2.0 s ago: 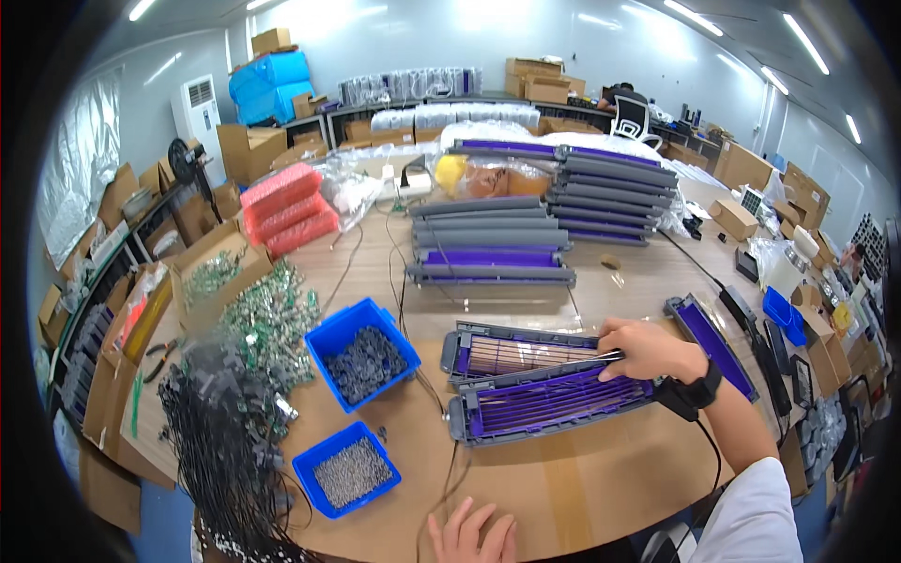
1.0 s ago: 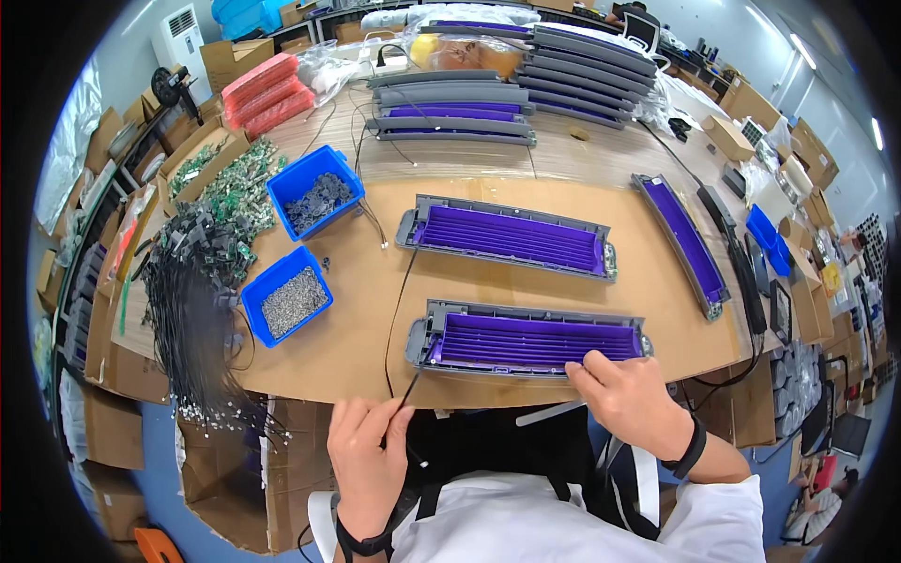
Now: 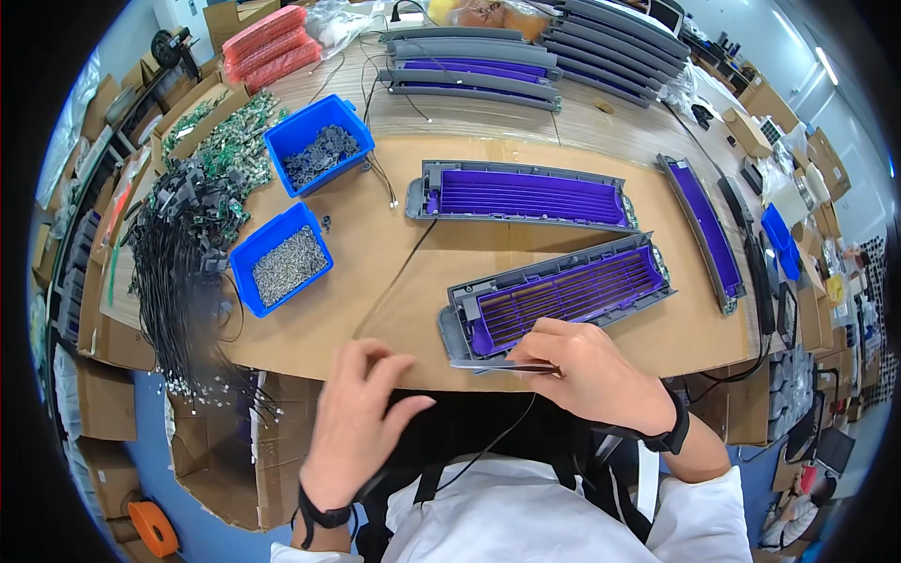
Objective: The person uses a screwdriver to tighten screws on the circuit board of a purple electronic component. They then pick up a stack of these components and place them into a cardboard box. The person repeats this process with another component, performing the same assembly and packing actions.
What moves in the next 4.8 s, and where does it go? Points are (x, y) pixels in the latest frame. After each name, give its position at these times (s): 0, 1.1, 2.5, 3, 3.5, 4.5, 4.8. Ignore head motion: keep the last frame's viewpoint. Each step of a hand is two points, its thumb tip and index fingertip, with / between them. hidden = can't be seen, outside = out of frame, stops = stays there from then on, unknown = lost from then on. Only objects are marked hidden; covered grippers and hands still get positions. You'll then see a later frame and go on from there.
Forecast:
gray housing with purple grille: (556, 298) (559, 302) (554, 302) (557, 312) (538, 304) stops
metal tweezers: (500, 366) (491, 340) (517, 390) (553, 387) (500, 378) (540, 367) (573, 371)
left hand: (419, 402)/(404, 363) (474, 372)/(479, 328) (473, 373)/(482, 353) (459, 376)/(476, 356) (466, 356)/(484, 334) (508, 357)/(523, 339) (505, 352)/(523, 339)
right hand: (525, 376)/(523, 364) (531, 347)/(517, 341) (548, 361)/(538, 349) (573, 356)/(555, 343) (540, 354)/(517, 334) (577, 349)/(565, 337) (606, 365)/(591, 348)

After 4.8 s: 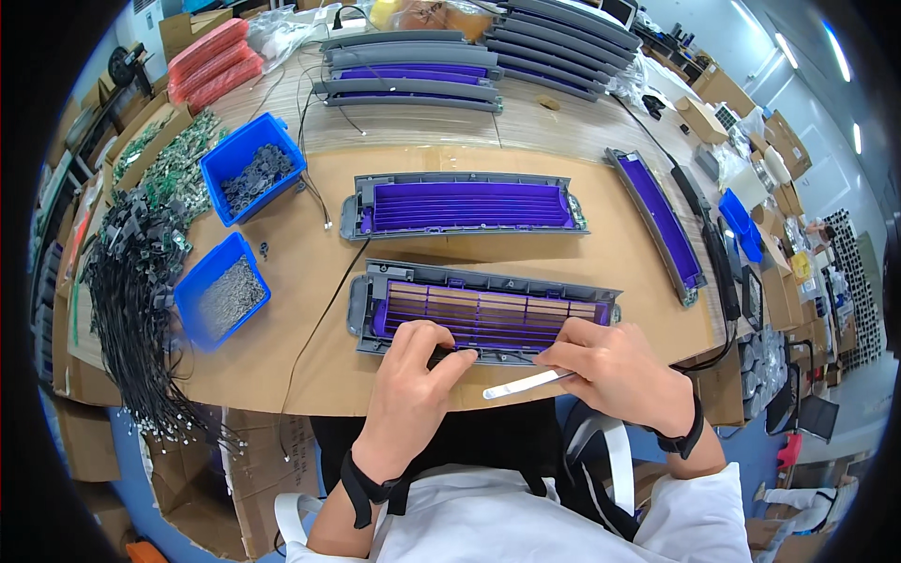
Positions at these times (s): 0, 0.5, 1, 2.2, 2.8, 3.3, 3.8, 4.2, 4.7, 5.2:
gray housing with purple grille: (484, 315) (470, 316) (463, 315) (424, 288) (420, 290) stops
metal tweezers: (527, 383) (507, 389) (533, 393) (547, 316) (549, 323) (543, 333) (541, 339) (539, 334) (534, 333) (529, 334)
left hand: (454, 369)/(471, 355) (436, 371)/(449, 355) (465, 378)/(499, 361) (521, 387)/(512, 374) stops
right hand: (561, 375)/(544, 359) (540, 372)/(519, 360) (565, 373)/(542, 361) (547, 351)/(545, 357) (541, 365)/(542, 359) (531, 350)/(530, 337) (536, 348)/(525, 336) (531, 348)/(524, 337) (529, 348)/(524, 338) (531, 348)/(533, 338)

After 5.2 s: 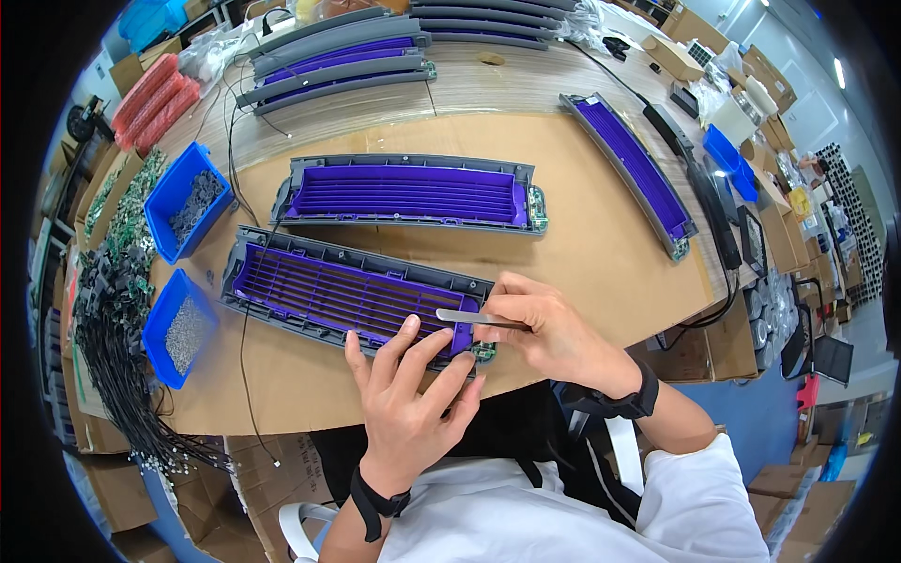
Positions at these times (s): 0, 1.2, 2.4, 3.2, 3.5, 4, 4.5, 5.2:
metal tweezers: (483, 320) hidden (579, 329) (503, 302) (518, 309) (486, 318) (472, 347) (454, 314)
left hand: (472, 379)/(468, 365) (468, 384)/(470, 363) (465, 378)/(449, 361) (473, 383)/(458, 363) (475, 384)/(454, 356) (469, 377)/(456, 364) (476, 377)/(458, 357) (475, 376)/(447, 361)
right hand: (489, 335)/(487, 324) (533, 371)/(485, 331) (522, 356)/(517, 337) (473, 344)/(476, 333) (477, 348)/(481, 337) (469, 349)/(474, 341) (501, 351)/(499, 338) (471, 330)/(482, 330)

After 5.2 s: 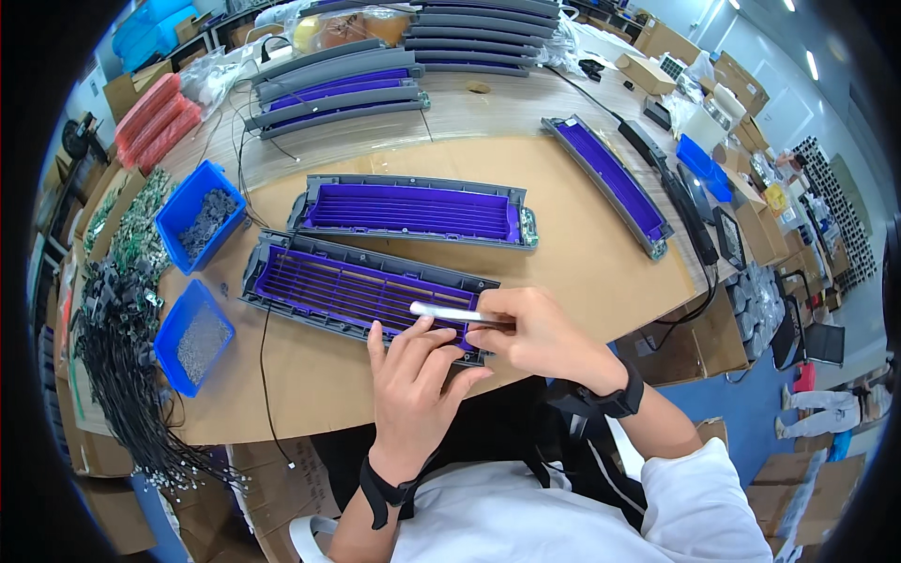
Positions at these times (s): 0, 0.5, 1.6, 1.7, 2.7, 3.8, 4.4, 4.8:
gray housing with purple grille: (370, 294) (371, 296) (573, 184) (588, 178) (603, 168) stops
gray housing with purple grille: (412, 213) (412, 213) (412, 213) (412, 213) (454, 258) (458, 287) stops
metal tweezers: (460, 315) (428, 278) (597, 196) (605, 186) (460, 314) (398, 370) (417, 365) (422, 387)
left hand: (482, 372)/(457, 359) (461, 378)/(435, 376) (353, 384)/(351, 384) (357, 385)/(355, 384) (255, 449)/(258, 442) (410, 391)/(362, 322) (417, 390)/(404, 363) (412, 390)/(406, 370)
right hand: (477, 329)/(487, 328) (449, 288)/(454, 260) (610, 211)/(626, 202) (617, 203)/(633, 196) (501, 297)/(494, 289) (427, 382)/(427, 372) (447, 373)/(442, 369) (457, 373)/(448, 364)

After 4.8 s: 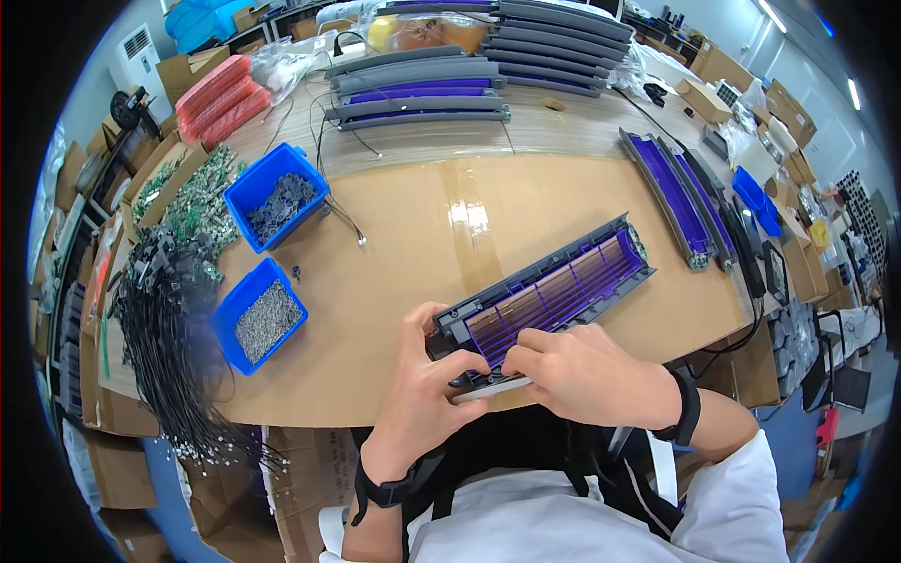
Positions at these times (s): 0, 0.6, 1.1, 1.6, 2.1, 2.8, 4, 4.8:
gray housing with purple grille: (543, 297) (540, 296) (539, 295) (539, 295) (541, 294) (535, 308) (498, 310) (493, 303)
metal tweezers: (494, 388) (495, 366) (488, 384) (499, 399) (496, 409) (541, 382) (533, 361) (572, 389)
left hand: (480, 391)/(480, 371) (484, 388)/(478, 367) (485, 393)/(476, 373) (484, 399)/(473, 380) (484, 400)/(475, 378) (460, 395)/(472, 374) (447, 372)/(471, 350) (499, 366)/(520, 349)
right hand: (530, 378)/(522, 368) (522, 369)/(512, 363) (527, 365)/(509, 365) (534, 368)/(522, 368) (521, 382)/(528, 368) (570, 352)/(537, 350) (564, 345)/(538, 337) (591, 369)/(574, 359)

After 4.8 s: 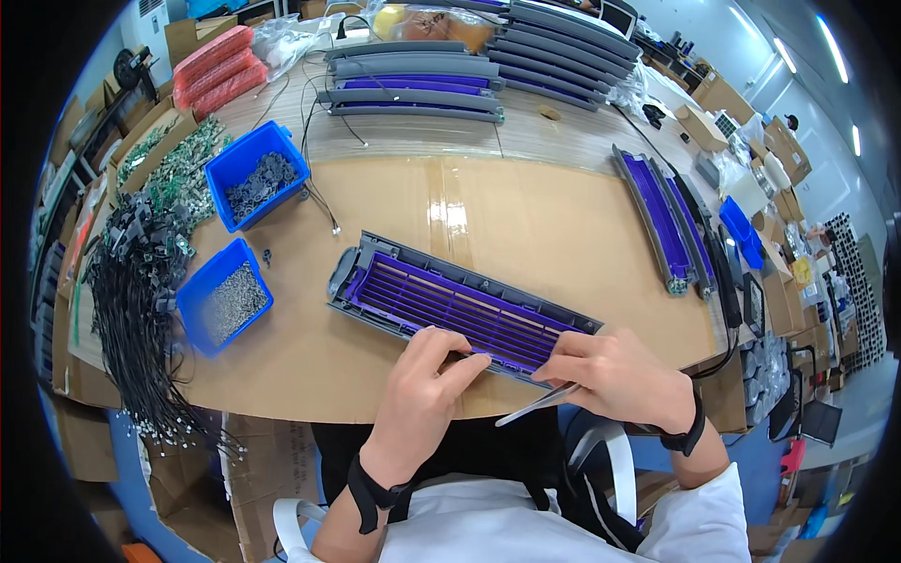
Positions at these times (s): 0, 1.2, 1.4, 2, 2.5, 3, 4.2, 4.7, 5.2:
gray housing with purple grille: (465, 310) (442, 295) (444, 294) (452, 287) (451, 285) (454, 280) (446, 285) (457, 277) (461, 274)
metal tweezers: (538, 404) (569, 355) (554, 361) (542, 369) (537, 371) (573, 363) hidden (625, 331) (598, 375)
left hand: (464, 374)/(487, 359) (471, 399)/(478, 364) (523, 400)/(520, 377) (510, 406)/(509, 387) (509, 406)/(513, 387) (508, 399)/(523, 381) (505, 403)/(520, 379) (511, 387)/(504, 359) (514, 387)/(509, 362)
right hand: (559, 386)/(542, 374) (561, 378)/(561, 382) (549, 392)/(543, 392) (541, 376)/(538, 366) (546, 376)/(534, 365) (580, 386)/(574, 360) (568, 412)/(544, 361) (596, 344)/(587, 331) (552, 374)/(549, 362)

